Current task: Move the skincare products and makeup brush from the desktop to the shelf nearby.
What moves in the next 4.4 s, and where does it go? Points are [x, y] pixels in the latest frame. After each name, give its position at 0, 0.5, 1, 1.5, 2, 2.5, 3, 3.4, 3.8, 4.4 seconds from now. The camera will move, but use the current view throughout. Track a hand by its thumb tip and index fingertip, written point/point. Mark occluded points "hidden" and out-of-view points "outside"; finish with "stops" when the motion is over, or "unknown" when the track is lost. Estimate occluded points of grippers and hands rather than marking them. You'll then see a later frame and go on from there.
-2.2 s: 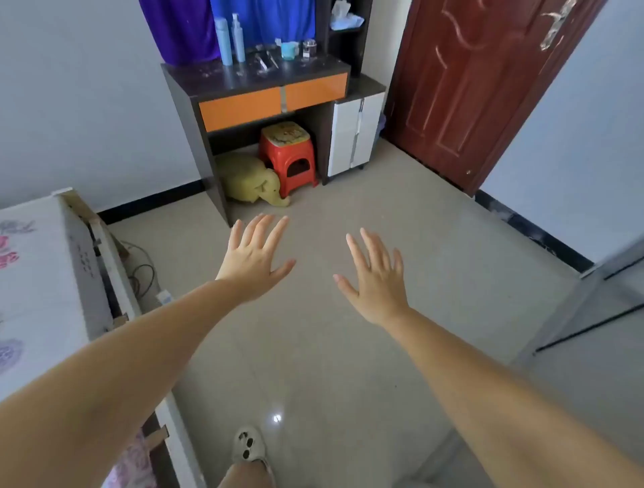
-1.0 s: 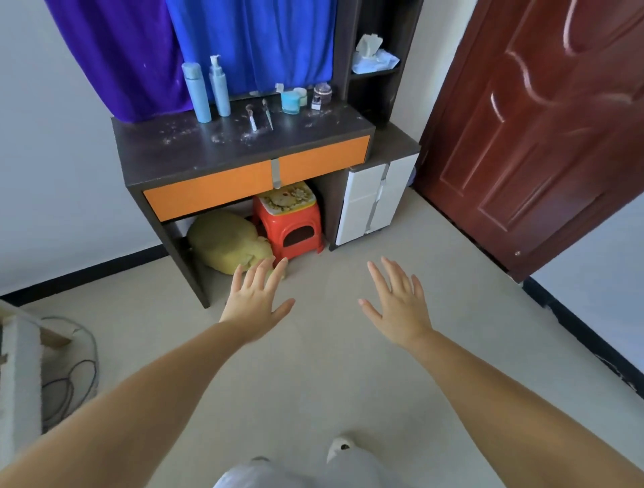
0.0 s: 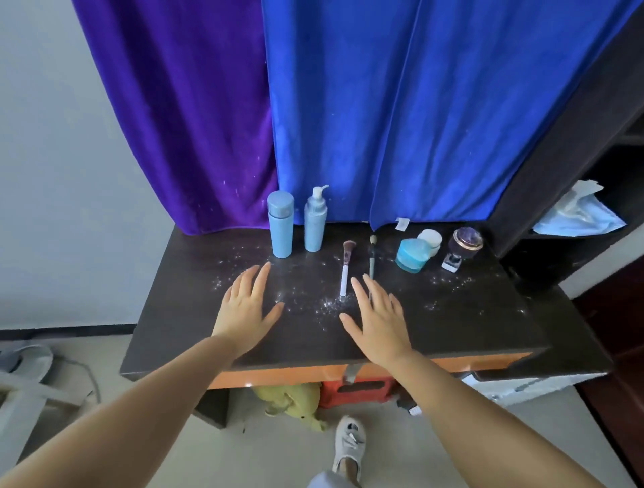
tall light blue capped bottle: [281, 224] [281, 226] [297, 226] [479, 186] outside outside outside outside outside outside
light blue pump bottle: [315, 221] [314, 222] [342, 222] [556, 197] outside outside outside outside outside outside
left hand: [281, 302]/[263, 266] [290, 243]/[272, 224] [306, 242]/[292, 230] [481, 211]/[472, 186] outside outside outside outside outside [429, 263]/[406, 236]
right hand: [343, 314]/[354, 285] [306, 242]/[318, 225] [329, 237]/[340, 227] [524, 213]/[549, 197] outside outside outside outside outside [444, 268]/[447, 256]

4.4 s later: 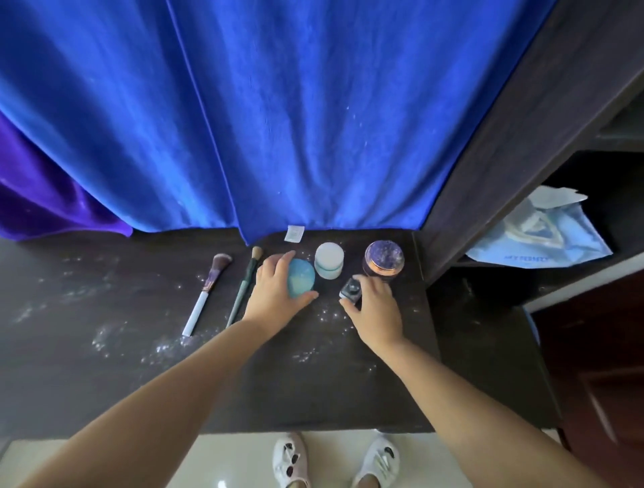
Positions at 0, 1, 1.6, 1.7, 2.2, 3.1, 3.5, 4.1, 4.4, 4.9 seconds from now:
teal cream jar: [298, 278] outside outside outside outside stops
small square bottle with black cap: [351, 292] outside outside outside outside stops
white-handled makeup brush: [205, 294] [205, 294] [205, 294] [205, 294] [205, 294] [207, 280] [271, 184] outside outside [638, 115]
green-handled makeup brush: [243, 287] [243, 287] [243, 287] [243, 287] [243, 287] [253, 287] [327, 198] outside [638, 135] outside
left hand: [314, 294]/[292, 253] outside outside outside outside [198, 282]/[194, 283] [264, 203]/[261, 205] outside outside/[634, 73] [608, 163]/[571, 158]
right hand: [342, 298]/[354, 279] outside outside outside outside [241, 271]/[255, 264] [317, 190]/[325, 191] outside outside outside

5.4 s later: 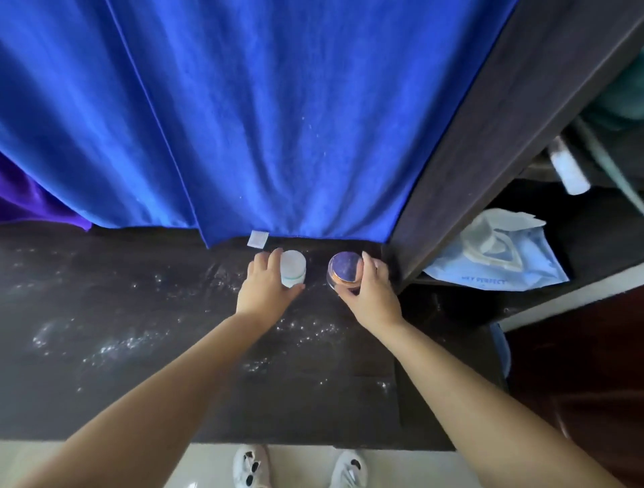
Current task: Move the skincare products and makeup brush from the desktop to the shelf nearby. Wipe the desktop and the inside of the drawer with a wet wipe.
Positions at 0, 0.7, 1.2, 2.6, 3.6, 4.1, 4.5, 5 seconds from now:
small white jar with blue band: [292, 269] [348, 238] outside outside outside hidden hidden hidden
glass jar with rose-gold lid: [346, 272] [417, 263] outside outside outside hidden hidden hidden
white wet wipe: hidden hidden hidden [486, 241] [360, 393] [276, 410] [382, 381] [374, 326]
left hand: [301, 283]/[278, 248] [365, 266]/[346, 216] outside [474, 226]/[459, 238] [321, 372]/[324, 371] [221, 378]/[224, 361] [219, 378]/[224, 360] [219, 373]/[219, 351]
right hand: [336, 285]/[364, 252] [386, 293]/[439, 239] outside [497, 242]/[489, 241] [389, 382]/[382, 378] [267, 460]/[270, 414] [337, 395]/[363, 367] [352, 335]/[364, 306]

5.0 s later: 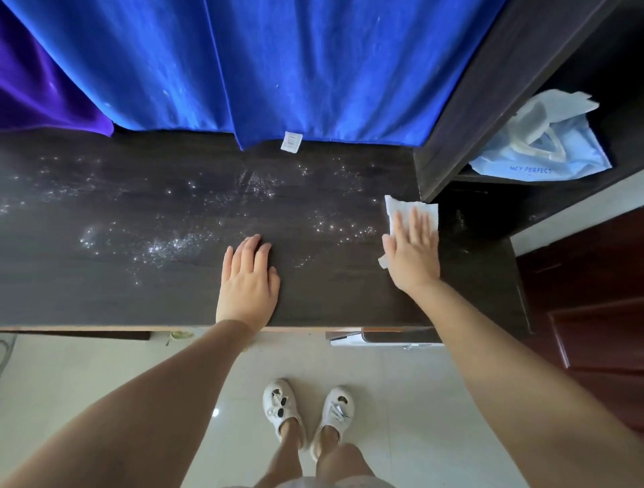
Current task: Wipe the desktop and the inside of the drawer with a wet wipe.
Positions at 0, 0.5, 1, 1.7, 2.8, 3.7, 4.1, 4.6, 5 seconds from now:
white wet wipe: [411, 227] [403, 217] [396, 202] [364, 166] [389, 191] [167, 298] [328, 242] [282, 243] [128, 301]
left hand: [268, 267]/[262, 252] [268, 266]/[263, 251] [268, 266]/[262, 250] [268, 265]/[262, 250] [268, 267]/[262, 249] [99, 264]/[98, 244] [90, 263]/[92, 242] [88, 256]/[95, 243] [88, 259]/[97, 246]
right hand: [389, 236]/[400, 211] [387, 227]/[385, 207] [380, 215]/[382, 188] [337, 171]/[358, 151] [364, 210]/[383, 186] [144, 327]/[169, 296] [313, 243]/[335, 224] [269, 252]/[279, 229] [114, 335]/[113, 301]

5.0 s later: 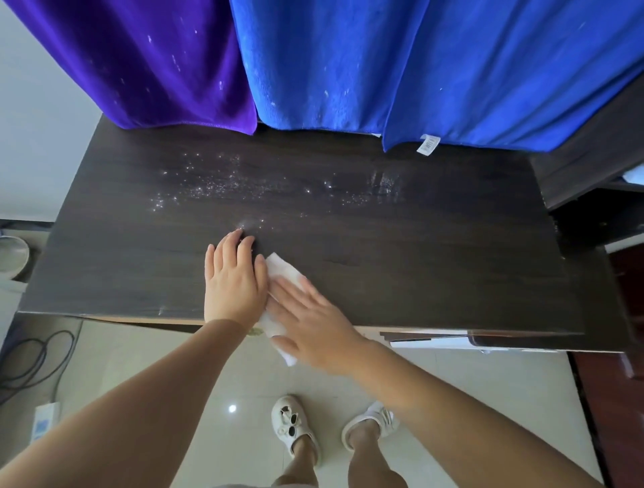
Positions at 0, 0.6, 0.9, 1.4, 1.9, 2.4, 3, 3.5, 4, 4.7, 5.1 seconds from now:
white wet wipe: [282, 298] [284, 227] [472, 190] [339, 190] [272, 226] [336, 234] [330, 248] [335, 224] [246, 259] [126, 196] [209, 253]
left hand: [256, 255]/[248, 242] [253, 258]/[248, 247] [255, 257]/[248, 247] [255, 256]/[248, 246] [253, 255]/[248, 247] [198, 260]/[205, 244] [111, 248]/[119, 235] [103, 244]/[117, 237] [74, 257]/[80, 237] outside/[53, 261] [56, 231]/[60, 229]
right hand: [276, 331]/[265, 298] [287, 247]/[276, 216] [454, 195]/[467, 179] [341, 206]/[321, 184] [280, 246]/[260, 218] [308, 243]/[332, 217] [303, 255]/[330, 238] [310, 236]/[330, 209] [227, 274]/[241, 238] [113, 217]/[120, 185] [190, 278]/[210, 236]

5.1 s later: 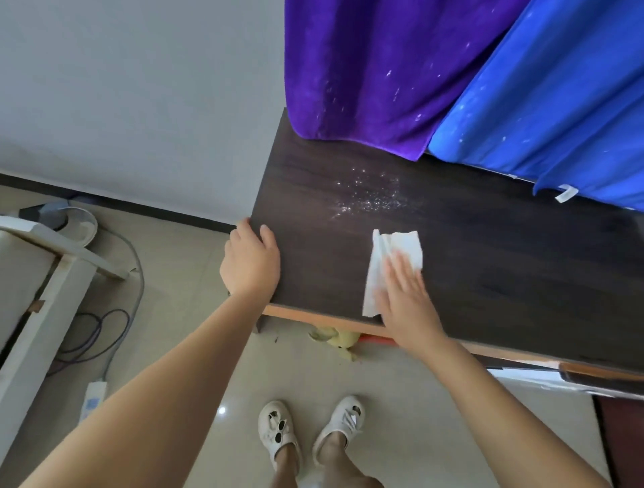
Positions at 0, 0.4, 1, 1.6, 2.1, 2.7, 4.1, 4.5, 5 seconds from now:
white wet wipe: [393, 265] [309, 199] [365, 174] [378, 162] [323, 159] [255, 283] [565, 331] outside outside
left hand: [262, 225]/[249, 222] [260, 228]/[245, 218] [260, 228]/[246, 219] [260, 228]/[246, 219] [261, 227]/[245, 218] [213, 226]/[237, 225] [449, 317]/[444, 303] outside outside
right hand: [380, 285]/[387, 249] [293, 222]/[308, 193] [345, 192]/[362, 168] [360, 167]/[377, 149] [314, 168]/[317, 140] [265, 311]/[243, 282] [585, 375]/[557, 338] outside outside

